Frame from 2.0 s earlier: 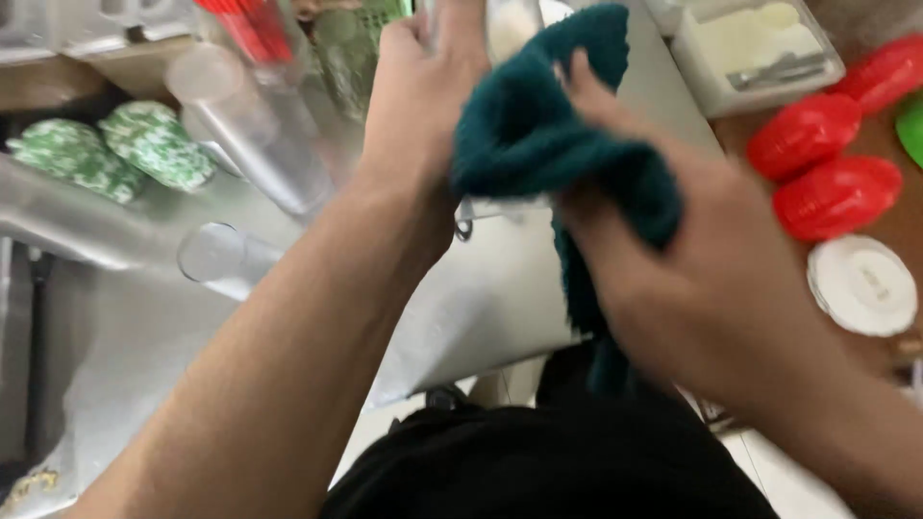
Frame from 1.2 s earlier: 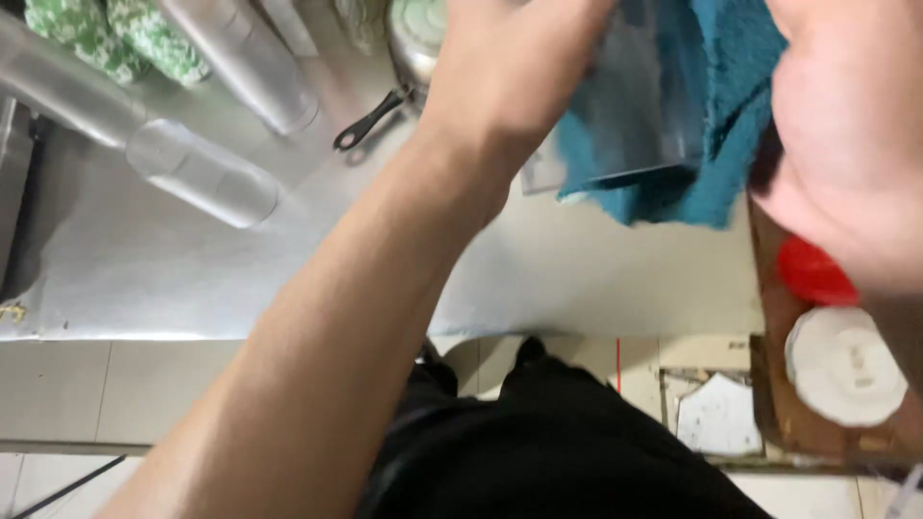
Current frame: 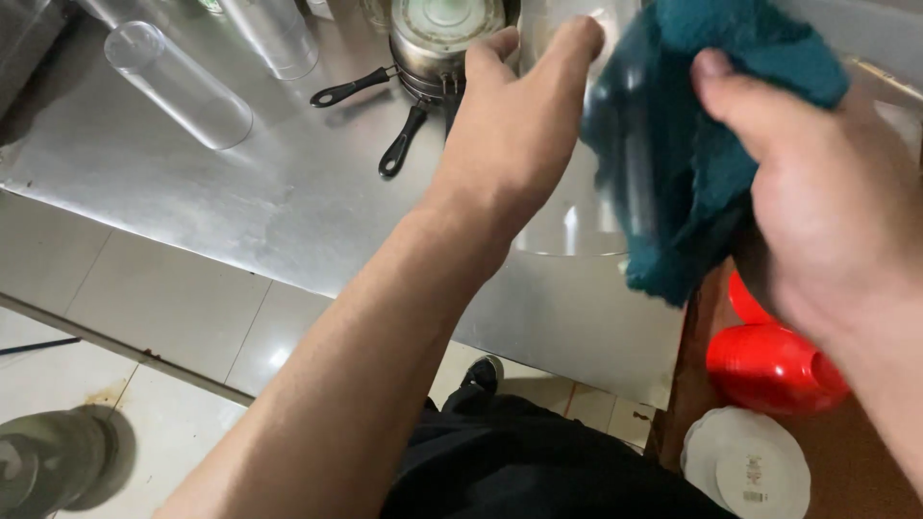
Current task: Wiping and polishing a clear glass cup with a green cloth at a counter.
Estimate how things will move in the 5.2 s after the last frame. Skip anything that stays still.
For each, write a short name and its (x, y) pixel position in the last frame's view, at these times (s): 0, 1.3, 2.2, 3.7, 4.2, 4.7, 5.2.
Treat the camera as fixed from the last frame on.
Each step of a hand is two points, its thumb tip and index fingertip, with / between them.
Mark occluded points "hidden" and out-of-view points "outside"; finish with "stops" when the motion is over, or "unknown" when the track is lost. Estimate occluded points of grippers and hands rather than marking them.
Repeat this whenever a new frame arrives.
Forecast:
clear glass cup: (584, 115) (579, 183) (316, 48) (513, 133) (594, 118) (646, 147) (653, 120)
dark green cloth: (692, 144) (651, 210) outside (491, 205) (640, 190) (673, 239) (700, 225)
left hand: (608, 34)/(503, 24) (571, 87)/(571, 110) outside (451, 8)/(550, 105) (507, 41)/(588, 89) (641, 63)/(663, 116) (656, 29)/(688, 95)
right hand: (712, 68)/(668, 68) (644, 184)/(623, 222) (278, 12)/outside (432, 222)/(451, 220) (542, 242)/(558, 235) (796, 124)/(666, 148) (815, 106)/(668, 127)

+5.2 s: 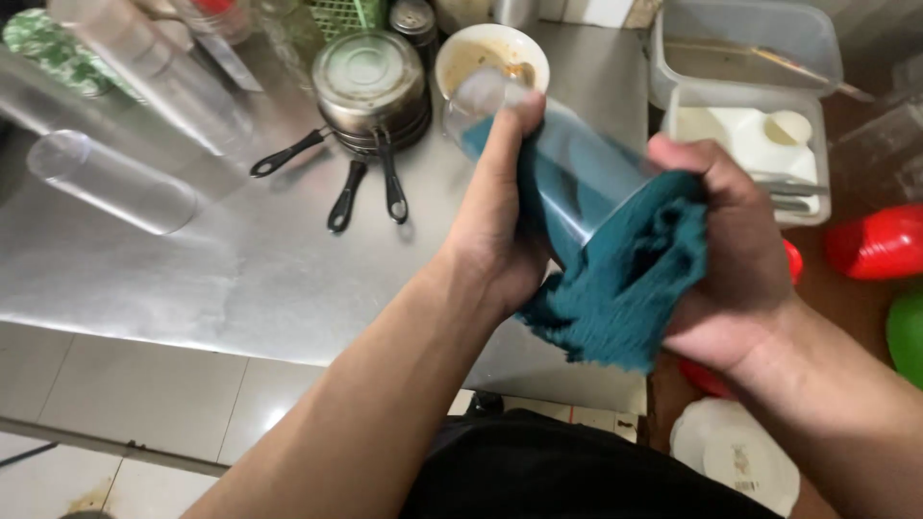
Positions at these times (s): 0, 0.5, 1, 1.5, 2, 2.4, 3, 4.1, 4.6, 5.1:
clear glass cup: (554, 161) (490, 201) (406, 225) (325, 192) (256, 207) (338, 200) (309, 226) (381, 149) (420, 174) (491, 272)
dark green cloth: (613, 252) (545, 284) (454, 319) (269, 266) (319, 259) (279, 263) (307, 326) (634, 274) (502, 288) (507, 206)
left hand: (526, 93)/(582, 129) (457, 131)/(511, 171) (368, 147)/(428, 177) (259, 125)/(334, 171) (205, 117)/(300, 164) (272, 125)/(337, 163) (278, 159)/(362, 194) (295, 82)/(371, 98) (385, 125)/(397, 128) (445, 212)/(452, 211)
right hand: (671, 138)/(566, 168) (565, 185)/(504, 214) (455, 243)/(436, 269) (223, 255)/(265, 215) (237, 274)/(289, 247) (223, 255)/(283, 224) (305, 250)/(318, 247) (648, 188)/(571, 166) (474, 264)/(479, 281) (478, 233)/(496, 215)

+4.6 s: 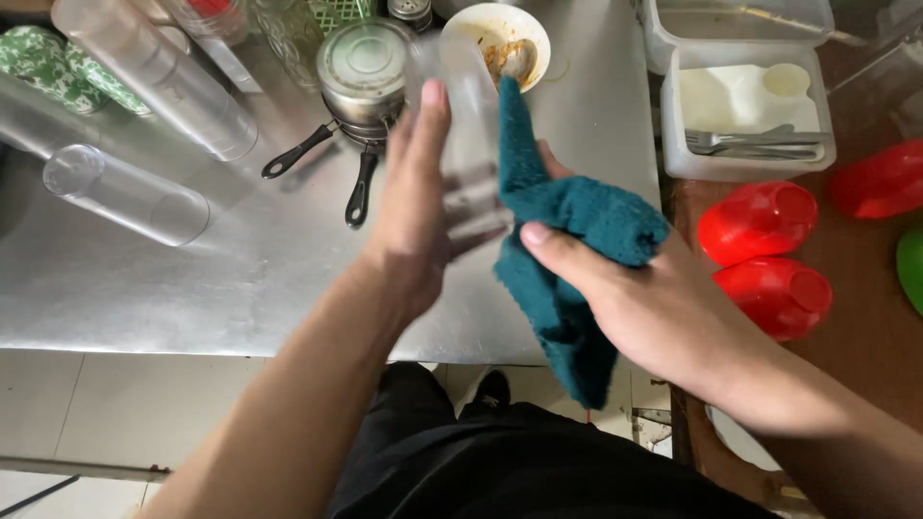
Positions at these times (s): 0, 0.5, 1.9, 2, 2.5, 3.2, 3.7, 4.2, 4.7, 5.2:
clear glass cup: (461, 137) (527, 240) (504, 171) (542, 210) (448, 188) (312, 162) (289, 147) (335, 160) (429, 156) (621, 149)
dark green cloth: (565, 245) (545, 169) (585, 260) (618, 219) (543, 210) (342, 208) (328, 250) (311, 287) (461, 250) (683, 231)
left hand: (437, 79)/(428, 93) (481, 179)/(481, 181) (512, 171)/(475, 162) (523, 193)/(476, 174) (434, 176)/(434, 164) (275, 151)/(293, 149) (242, 132)/(313, 140) (302, 109)/(353, 132) (431, 121)/(425, 127) (668, 131)/(552, 109)
right hand: (538, 221)/(537, 242) (519, 198)/(531, 181) (580, 230)/(569, 242) (593, 193)/(575, 205) (519, 212)/(520, 239) (311, 152)/(320, 150) (293, 212)/(330, 191) (286, 254)/(328, 200) (446, 225)/(473, 186) (701, 167)/(680, 150)

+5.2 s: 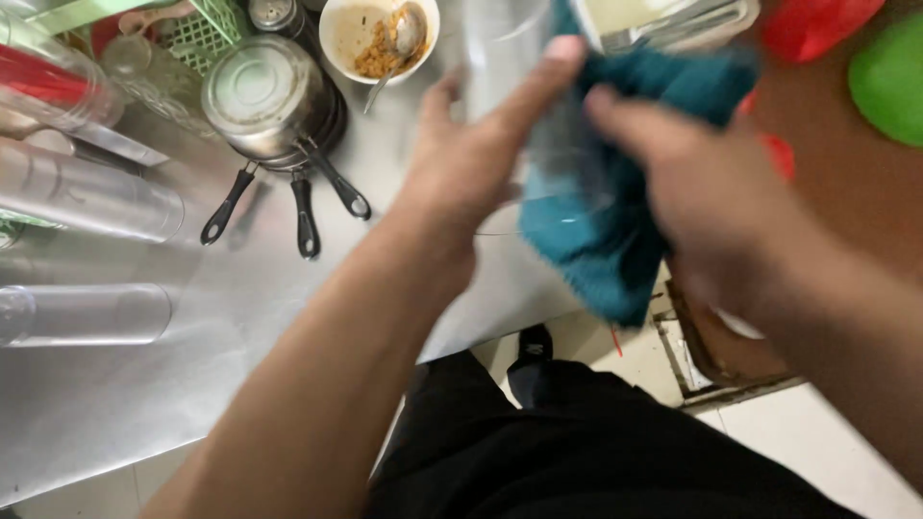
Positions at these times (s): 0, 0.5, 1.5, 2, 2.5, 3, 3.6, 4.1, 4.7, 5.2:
clear glass cup: (531, 101) (482, 142) (173, 245) (192, 263) (394, 198) (467, 176) (442, 124) (492, 159) (358, 190) (212, 228)
dark green cloth: (617, 166) (573, 161) (221, 345) (229, 338) (437, 203) (532, 153) (588, 254) (596, 201) (484, 254) (272, 340)
left hand: (562, 70)/(452, 83) (472, 120)/(433, 135) (57, 248)/(211, 197) (61, 293)/(226, 217) (347, 191)/(372, 181) (447, 142)/(410, 162) (418, 87)/(382, 115) (462, 142)/(460, 148) (324, 183)/(319, 177) (147, 215)/(207, 207)
right hand: (608, 95)/(587, 82) (543, 140)/(524, 134) (181, 338)/(173, 267) (155, 304)/(181, 245) (400, 168)/(392, 112) (511, 130)/(496, 130) (584, 199)/(549, 183) (577, 147)/(559, 172) (444, 232)/(415, 199) (231, 314)/(220, 270)

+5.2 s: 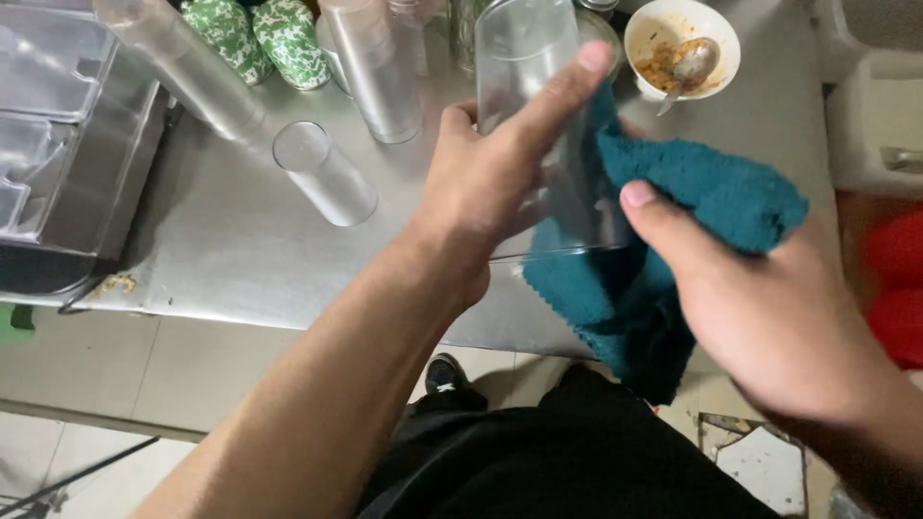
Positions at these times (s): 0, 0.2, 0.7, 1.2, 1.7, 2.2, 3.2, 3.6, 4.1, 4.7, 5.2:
clear glass cup: (545, 123) (558, 139) (492, 100) (452, 96) (451, 106) (453, 92) (811, 89) (870, 92) (863, 131) (835, 126) (773, 172)
dark green cloth: (649, 231) (637, 121) (564, 176) (522, 189) (523, 173) (551, 231) outside outside outside (905, 181) (791, 208)
left hand: (582, 80)/(504, 108) (566, 90)/(562, 108) (492, 68)/(474, 81) (421, 48)/(432, 63) (360, 55)/(424, 86) (439, 48)/(430, 51) (893, 30)/(768, 61) (922, 33)/(891, 87) (884, 16)/(743, 52) (773, 27)/(687, 79) (766, 51)/(724, 108)
right hand: (634, 192)/(629, 152) (619, 81)/(626, 64) (549, 140)/(562, 127) (488, 166)/(498, 120) (491, 145)/(497, 140) (536, 193)/(530, 153) outside/(886, 112) outside/(854, 185) outside/(869, 156) (919, 243)/(843, 213) (753, 306)/(725, 243)

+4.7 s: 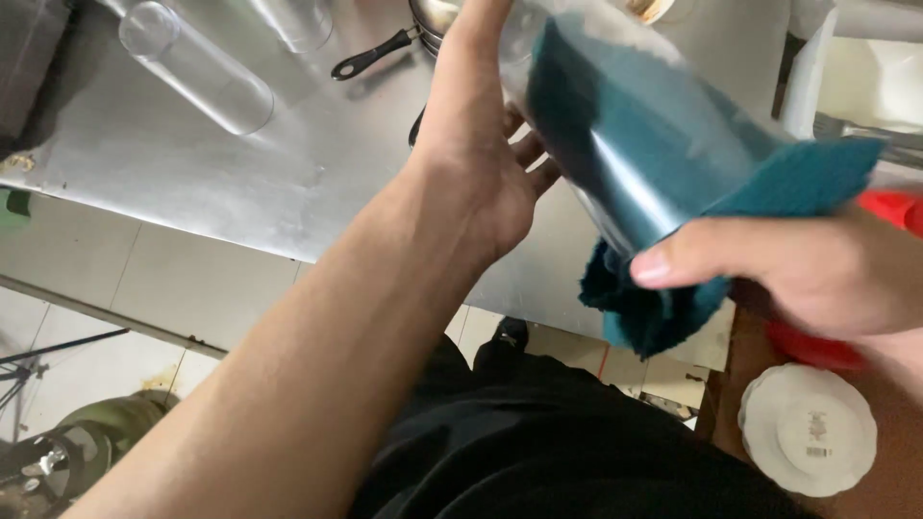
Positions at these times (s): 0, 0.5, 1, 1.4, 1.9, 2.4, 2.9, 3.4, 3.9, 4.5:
clear glass cup: (635, 118) (583, 165) (510, 100) outside outside (353, 127) (341, 117) (362, 109) (433, 61) (640, 148)
dark green cloth: (678, 187) (616, 205) (552, 153) (381, 49) (361, 66) (374, 180) (375, 171) (398, 172) (563, 237) (771, 187)
left hand: outside/(517, 51) (523, 25)/(566, 87) outside/(531, 26) outside outside (328, 15)/(382, 60) outside/(381, 74) outside/(395, 65) outside/(429, 15) (682, 118)/(616, 54)
right hand: (661, 259)/(637, 217) (551, 306)/(564, 236) (489, 258)/(510, 194) (279, 124)/(349, 94) (299, 165)/(350, 98) (319, 262)/(358, 230) (318, 247)/(352, 213) (344, 245)/(382, 212) (583, 227)/(541, 219) (772, 101)/(709, 94)

